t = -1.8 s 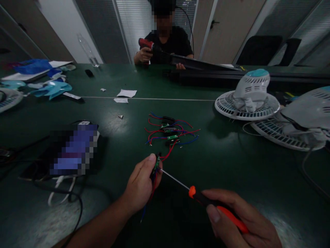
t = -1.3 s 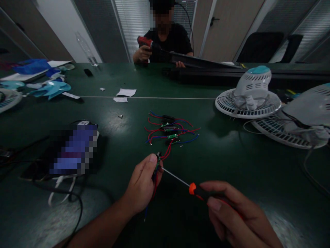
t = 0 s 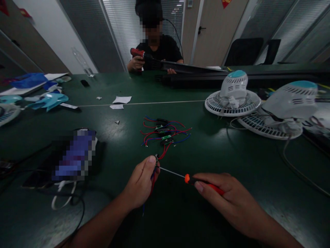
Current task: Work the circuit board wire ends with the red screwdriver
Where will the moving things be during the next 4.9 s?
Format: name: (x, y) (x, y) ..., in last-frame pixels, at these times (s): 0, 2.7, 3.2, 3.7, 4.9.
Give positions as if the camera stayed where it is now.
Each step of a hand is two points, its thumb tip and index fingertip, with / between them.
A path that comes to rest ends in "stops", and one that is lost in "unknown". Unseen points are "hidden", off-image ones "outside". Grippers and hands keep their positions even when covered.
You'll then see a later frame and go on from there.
right hand: (195, 185)/(191, 195) (202, 170)/(197, 171) (199, 172)/(195, 167) (201, 169)/(195, 166) (200, 174)/(196, 166)

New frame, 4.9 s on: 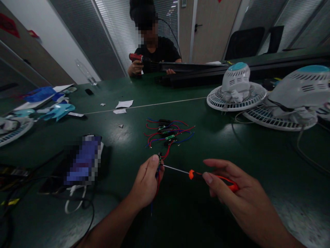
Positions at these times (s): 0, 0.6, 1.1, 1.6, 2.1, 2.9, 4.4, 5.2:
right hand: (205, 172)/(201, 164) (208, 171)/(204, 165) (204, 171)/(203, 162) (209, 169)/(201, 162) (206, 171)/(204, 159) (211, 171)/(208, 157) (209, 171)/(207, 159) (213, 166)/(205, 160)

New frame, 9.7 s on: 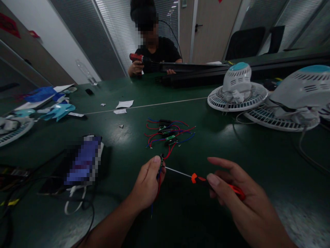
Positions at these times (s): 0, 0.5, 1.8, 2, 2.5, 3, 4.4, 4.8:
right hand: (214, 173)/(208, 163) (211, 171)/(206, 159) (211, 171)/(208, 159) (210, 171)/(209, 159) (213, 169)/(206, 160) (209, 174)/(209, 159) (210, 180)/(208, 167) (216, 171)/(208, 157)

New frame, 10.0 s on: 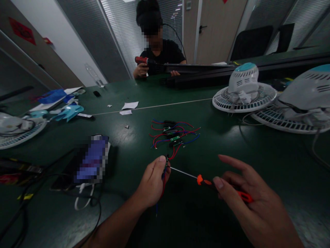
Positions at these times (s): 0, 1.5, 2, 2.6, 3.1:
right hand: (215, 175)/(215, 158) (231, 169)/(219, 159) (219, 171)/(221, 155) stops

